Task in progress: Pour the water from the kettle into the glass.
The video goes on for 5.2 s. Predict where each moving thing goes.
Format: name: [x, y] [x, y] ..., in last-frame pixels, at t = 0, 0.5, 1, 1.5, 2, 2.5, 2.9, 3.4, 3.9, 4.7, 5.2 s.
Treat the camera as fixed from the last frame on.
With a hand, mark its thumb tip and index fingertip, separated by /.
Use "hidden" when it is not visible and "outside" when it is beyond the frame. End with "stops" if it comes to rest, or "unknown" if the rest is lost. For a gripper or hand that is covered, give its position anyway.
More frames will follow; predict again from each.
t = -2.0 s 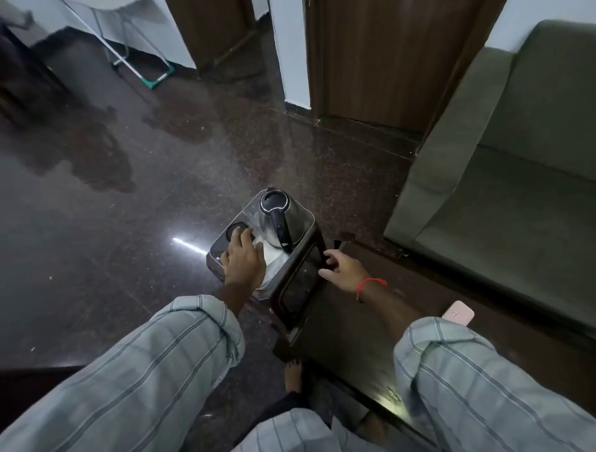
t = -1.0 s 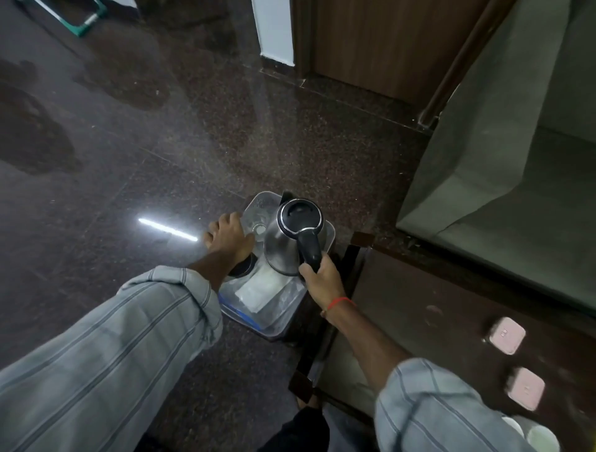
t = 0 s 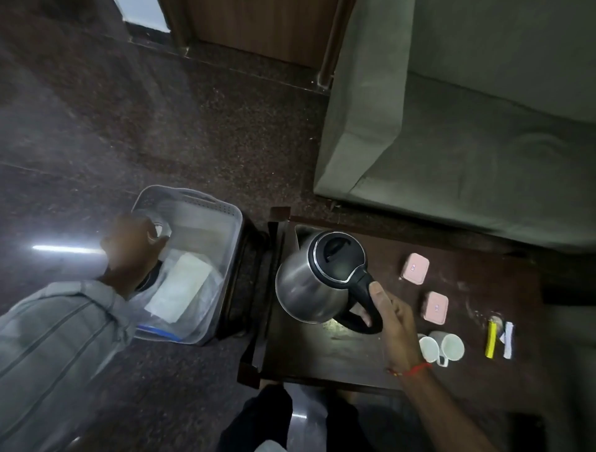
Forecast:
steel electric kettle: [321, 278] [455, 364] outside outside outside outside hidden hidden hidden hidden hidden
clear drinking glass: [156, 229] [195, 246] [420, 335] [501, 348] [528, 351] [534, 356] [539, 358] [541, 359] [521, 358] [511, 358] [506, 357]
left hand: [167, 240]/[153, 238] [233, 261]/[177, 217] [484, 382]/[424, 312] [535, 390]/[544, 332] [567, 402]/[552, 322] [576, 413]/[547, 324] [582, 413]/[558, 327] [583, 415]/[563, 328] [558, 415]/[530, 330] [549, 416]/[516, 330] [537, 410]/[511, 332]
right hand: [373, 284]/[374, 322] [504, 354]/[482, 393] outside outside outside outside outside outside outside outside outside

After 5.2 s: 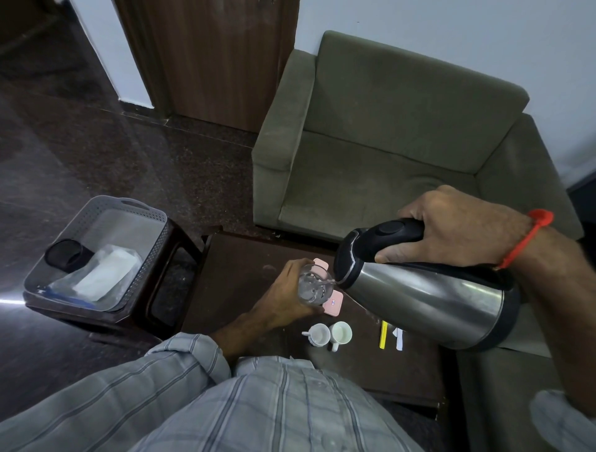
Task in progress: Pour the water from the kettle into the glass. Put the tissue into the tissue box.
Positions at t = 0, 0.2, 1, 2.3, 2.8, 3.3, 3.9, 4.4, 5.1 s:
steel electric kettle: [422, 287] [422, 288] [426, 289] [424, 291] [423, 290] [423, 289] [396, 294] [379, 301] [345, 276]
clear drinking glass: [315, 285] [314, 285] [315, 287] [314, 288] [314, 288] [316, 288] [317, 280] [312, 279] [267, 265]
left hand: [323, 313]/[312, 263] [322, 312]/[310, 263] [324, 314]/[311, 264] [323, 316]/[311, 266] [324, 315]/[313, 266] [325, 315]/[313, 266] [330, 305]/[317, 255] [324, 307]/[312, 260] [282, 283]/[265, 245]
right hand: [376, 257]/[409, 249] [375, 257]/[405, 249] [380, 257]/[408, 249] [377, 259]/[407, 251] [377, 257]/[411, 250] [377, 254]/[410, 246] [414, 277]/[413, 268] [424, 303]/[417, 293] [367, 268]/[364, 291]

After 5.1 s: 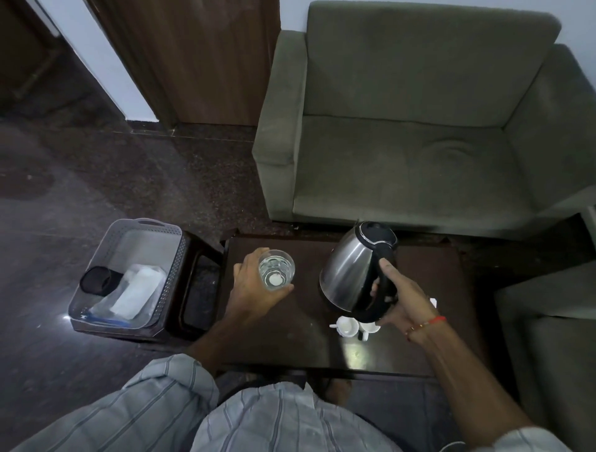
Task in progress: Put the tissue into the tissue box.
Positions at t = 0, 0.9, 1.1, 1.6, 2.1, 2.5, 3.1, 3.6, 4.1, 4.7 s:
steel electric kettle: [359, 270] [307, 258] [305, 260] [307, 265] [309, 274] stops
clear drinking glass: [276, 270] [257, 265] [258, 267] [262, 272] stops
left hand: [293, 288]/[271, 251] [264, 276]/[255, 255] [263, 279]/[256, 255] [265, 285]/[262, 260] [269, 289]/[252, 254] [267, 278]/[244, 249] [261, 268]/[246, 251] [226, 298]/[199, 287] [158, 319]/[139, 309] [100, 299]/[93, 292]
right hand: [379, 261]/[378, 286] [308, 286]/[308, 282] [305, 290]/[306, 286] [310, 300]/[311, 292] [310, 300]/[320, 287] [321, 297]/[334, 280] [341, 263]/[349, 241] [305, 264]/[317, 224] [260, 266]/[256, 234] [217, 266]/[211, 244]

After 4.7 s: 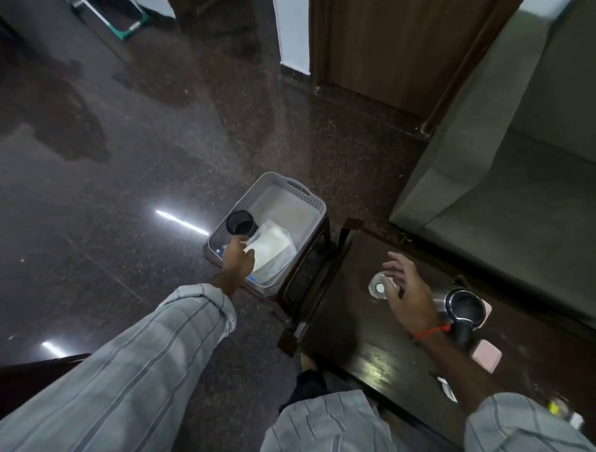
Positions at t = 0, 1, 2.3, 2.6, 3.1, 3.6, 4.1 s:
clear zip bag with blue seal: [266, 253] [270, 254] [452, 287] [454, 294] [444, 290] [429, 295] [386, 289]
stack of white tissues: [267, 246] [270, 246] [419, 268] [425, 277] [433, 285] [427, 298] [398, 290]
left hand: [251, 252]/[245, 241] [250, 252]/[246, 252] [429, 279]/[424, 271] [434, 288]/[428, 281] [438, 298]/[442, 296] [401, 277]/[405, 281] [268, 231]/[260, 230]
right hand: [386, 282]/[389, 255] [356, 266]/[350, 251] [560, 359]/[565, 351] [526, 362]/[533, 343] [487, 330]/[486, 311] [453, 320]/[466, 305] [415, 304]/[417, 287]

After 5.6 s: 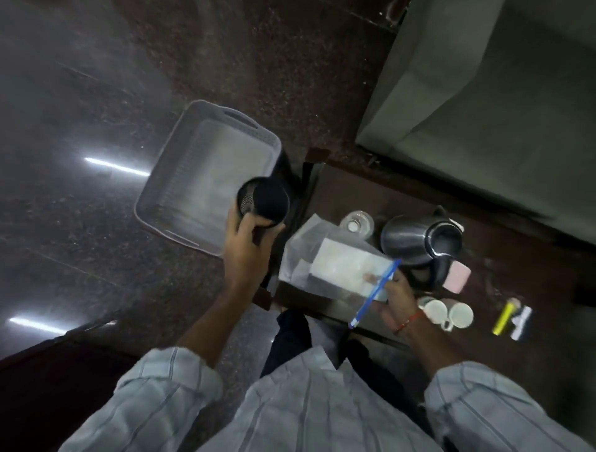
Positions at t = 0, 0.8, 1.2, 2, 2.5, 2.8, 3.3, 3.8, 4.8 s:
clear zip bag with blue seal: [337, 268] [375, 299] [379, 302] stops
stack of white tissues: [351, 268] [386, 298] [419, 319] outside outside outside outside outside outside
black cylindrical tissue holder: [263, 202] [350, 283] [352, 288] [510, 309] [564, 333] [591, 344] outside outside [595, 333]
left hand: [278, 225]/[268, 226] [349, 302]/[344, 297] [351, 306]/[348, 301] [516, 345]/[532, 277] [581, 357]/outside outside outside outside outside
right hand: [362, 280]/[365, 263] [393, 307]/[393, 295] [426, 329]/[432, 321] outside outside outside outside outside outside

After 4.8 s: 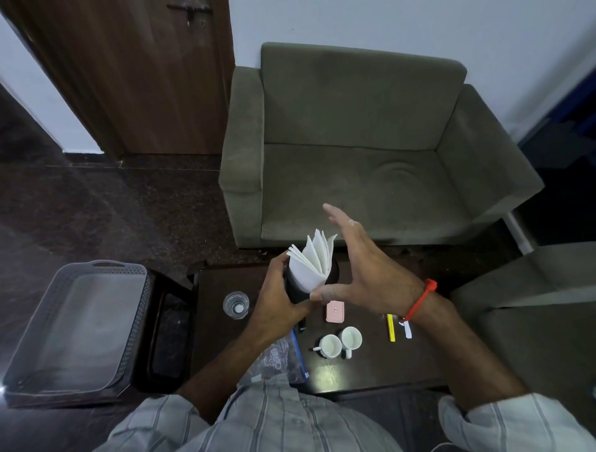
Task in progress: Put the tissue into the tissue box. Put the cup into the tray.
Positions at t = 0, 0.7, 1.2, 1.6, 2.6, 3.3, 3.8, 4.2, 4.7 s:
stack of white tissues: [311, 262] [357, 287] [388, 265] [381, 265] [385, 272] stops
black cylindrical tissue holder: [312, 284] [329, 296] [378, 276] [376, 274] [375, 282] stops
white cup: [330, 346] [330, 346] [330, 346] [330, 346] [330, 346] [331, 346] [332, 347] [322, 340] [193, 364]
white cup: [350, 338] [350, 338] [350, 338] [350, 338] [350, 338] [348, 338] [349, 340] [346, 338] [257, 333]
left hand: [327, 297]/[296, 259] [331, 332]/[320, 275] [361, 310]/[352, 284] [357, 299]/[349, 281] [337, 314]/[329, 291] [327, 362]/[325, 333] [336, 358]/[332, 337] [334, 348]/[321, 326] [211, 362]/[185, 359]
right hand: [311, 299]/[324, 207] [328, 308]/[355, 277] [374, 281]/[392, 263] [372, 280]/[390, 260] [386, 326]/[397, 305] [343, 356]/[349, 326] [348, 352]/[350, 330] [345, 352]/[345, 325] [257, 351]/[247, 313]

